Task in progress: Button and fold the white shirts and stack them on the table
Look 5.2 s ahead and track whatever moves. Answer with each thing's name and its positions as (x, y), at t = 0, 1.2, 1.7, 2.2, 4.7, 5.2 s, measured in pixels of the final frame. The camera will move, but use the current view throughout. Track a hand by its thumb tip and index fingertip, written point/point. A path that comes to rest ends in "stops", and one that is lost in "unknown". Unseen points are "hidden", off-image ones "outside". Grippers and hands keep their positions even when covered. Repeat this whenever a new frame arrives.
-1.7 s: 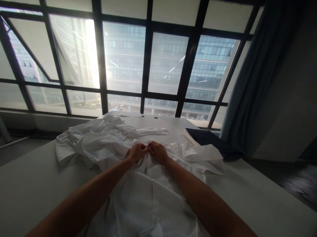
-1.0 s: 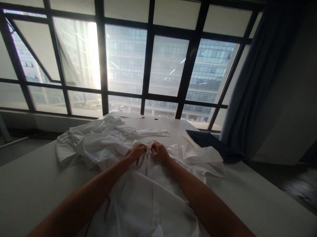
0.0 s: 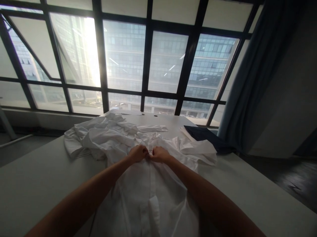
white button-up shirt: (150, 179) (150, 185) (152, 179) (148, 173) (86, 144) (86, 144)
dark navy shirt: (206, 138) (206, 138) (206, 138) (206, 138) (152, 166) (141, 143)
left hand: (147, 152)/(148, 153) (153, 161)/(150, 164) (137, 144)/(137, 143) (120, 144)/(117, 139) unknown
right hand: (147, 159)/(152, 158) (157, 161)/(157, 164) (163, 153)/(164, 151) (172, 156)/(174, 151) (174, 168)/(171, 151) (180, 131)/(181, 127)

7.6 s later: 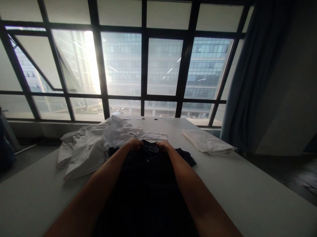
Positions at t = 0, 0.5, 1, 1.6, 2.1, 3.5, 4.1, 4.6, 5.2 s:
dark navy shirt: (148, 184) (148, 184) (148, 178) (151, 194) (150, 192) (150, 193) stops
left hand: (142, 144)/(140, 145) (140, 141)/(143, 141) (142, 130)/(139, 126) (148, 160)/(147, 154) (147, 159)/(148, 159) (148, 154)/(149, 155) (148, 156)/(150, 157) (150, 155)/(150, 156) (152, 155)/(153, 156)

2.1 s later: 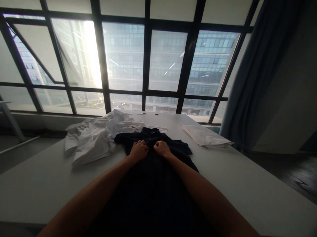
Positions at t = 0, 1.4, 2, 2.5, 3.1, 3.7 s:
left hand: (148, 150)/(149, 150) (149, 145)/(151, 147) (150, 147)/(152, 148) (151, 146)/(152, 148) (154, 146)/(155, 147) (143, 138)/(144, 139)
right hand: (155, 146)/(154, 148) (155, 145)/(152, 144) (155, 148)/(152, 148) (154, 146)/(153, 148) (155, 146)/(154, 149) (159, 138)/(160, 141)

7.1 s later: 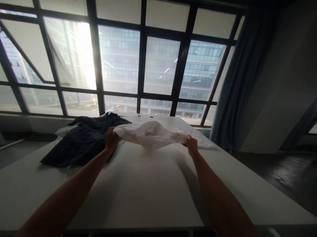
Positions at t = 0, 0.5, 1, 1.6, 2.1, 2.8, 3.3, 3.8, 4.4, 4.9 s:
white short-sleeved shirt: (149, 135) (145, 145) (157, 171) (154, 176) (157, 175) (163, 175) (156, 175) (158, 174) (157, 177) (157, 177)
left hand: (120, 135)/(118, 128) (123, 143)/(122, 140) (111, 133)/(106, 130) (131, 161)/(136, 157) (123, 146)/(125, 145) (108, 129)/(111, 121) (148, 155)/(148, 153) (150, 146)/(150, 146) (152, 145)/(152, 146) (151, 144)/(153, 146)
right hand: (183, 134)/(181, 139) (165, 153)/(163, 149) (183, 151)/(184, 149) (154, 158)/(154, 157) (167, 163)/(161, 151) (183, 129)/(184, 130) (151, 146)/(154, 146) stops

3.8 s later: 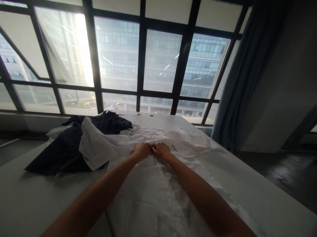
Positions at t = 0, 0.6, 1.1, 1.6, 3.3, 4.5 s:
white short-sleeved shirt: (158, 179) (158, 183) (158, 183) (158, 183) (149, 168) (148, 163)
left hand: (150, 148)/(150, 148) (152, 147)/(153, 148) (152, 146)/(153, 148) (153, 151)/(153, 154) (132, 131)/(132, 129) (146, 123)/(143, 115)
right hand: (152, 148)/(154, 148) (154, 146)/(155, 150) (154, 148)/(156, 151) (155, 148)/(155, 151) (159, 137)/(160, 135) (151, 124)/(154, 118)

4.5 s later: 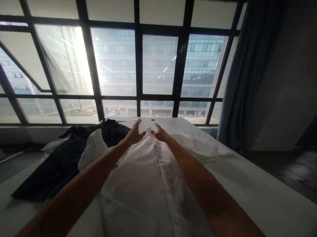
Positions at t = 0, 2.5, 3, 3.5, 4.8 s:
white short-sleeved shirt: (151, 179) (77, 153) stops
white shirt: (222, 150) (157, 163) (154, 165) (154, 157) (161, 201)
left hand: (146, 132)/(142, 122) (154, 162)/(150, 170) unknown
right hand: (152, 132)/(154, 125) (162, 160)/(165, 169) (161, 162)/(164, 150) unknown

